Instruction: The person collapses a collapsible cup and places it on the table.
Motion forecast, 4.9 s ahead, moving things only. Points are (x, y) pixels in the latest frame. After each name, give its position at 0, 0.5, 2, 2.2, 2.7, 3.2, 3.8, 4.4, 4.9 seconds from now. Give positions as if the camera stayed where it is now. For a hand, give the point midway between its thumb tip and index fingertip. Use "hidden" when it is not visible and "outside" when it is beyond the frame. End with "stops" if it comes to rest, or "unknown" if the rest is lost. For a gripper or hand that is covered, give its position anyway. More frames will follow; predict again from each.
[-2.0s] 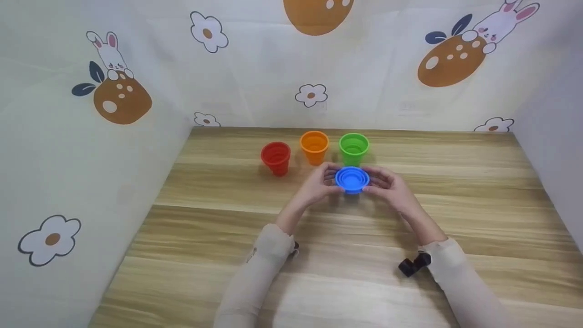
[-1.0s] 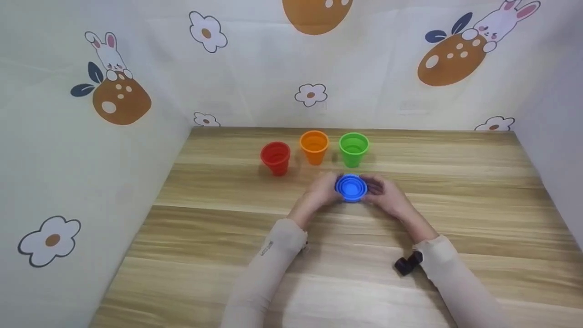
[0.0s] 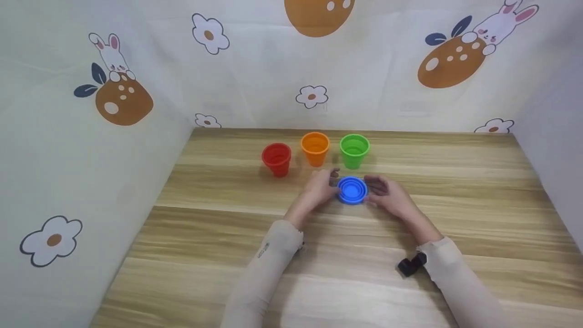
green collapsible cup: (354, 150) (354, 150) (354, 150) (354, 150) (354, 150) (355, 152) (359, 153) (361, 162) (359, 169)
left hand: (336, 182) (334, 175) (341, 162) stops
right hand: (362, 190) (366, 184) (367, 163) (366, 162) (360, 163) (363, 162) (367, 161) stops

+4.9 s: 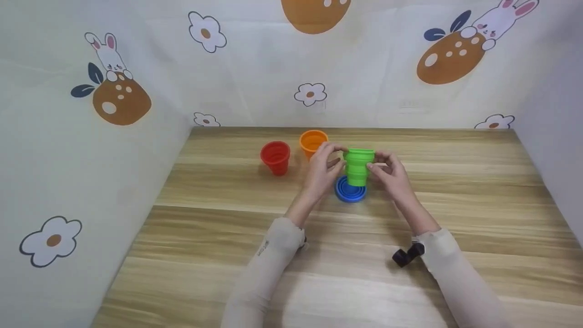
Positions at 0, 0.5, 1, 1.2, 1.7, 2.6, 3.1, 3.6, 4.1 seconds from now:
green collapsible cup: (358, 167) (356, 172) (354, 178) (354, 179) (354, 185) stops
left hand: (343, 158) (343, 159) (341, 163) (341, 164) (342, 171) (343, 179) (344, 179) (341, 174) (338, 175)
right hand: (368, 162) (365, 166) (367, 165) (362, 168) (361, 176) stops

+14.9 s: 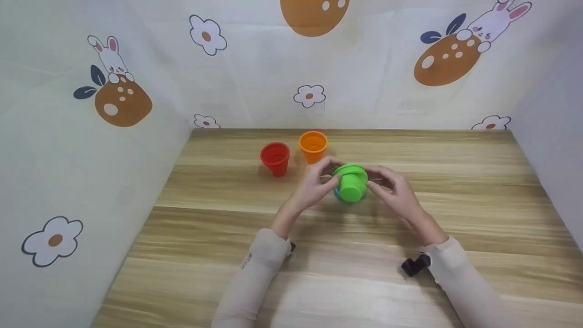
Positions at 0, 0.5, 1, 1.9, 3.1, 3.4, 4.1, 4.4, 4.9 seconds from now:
left hand: (340, 174) (339, 173) (343, 180) (346, 183) (346, 181) (346, 182) (347, 187) (345, 187) (343, 185)

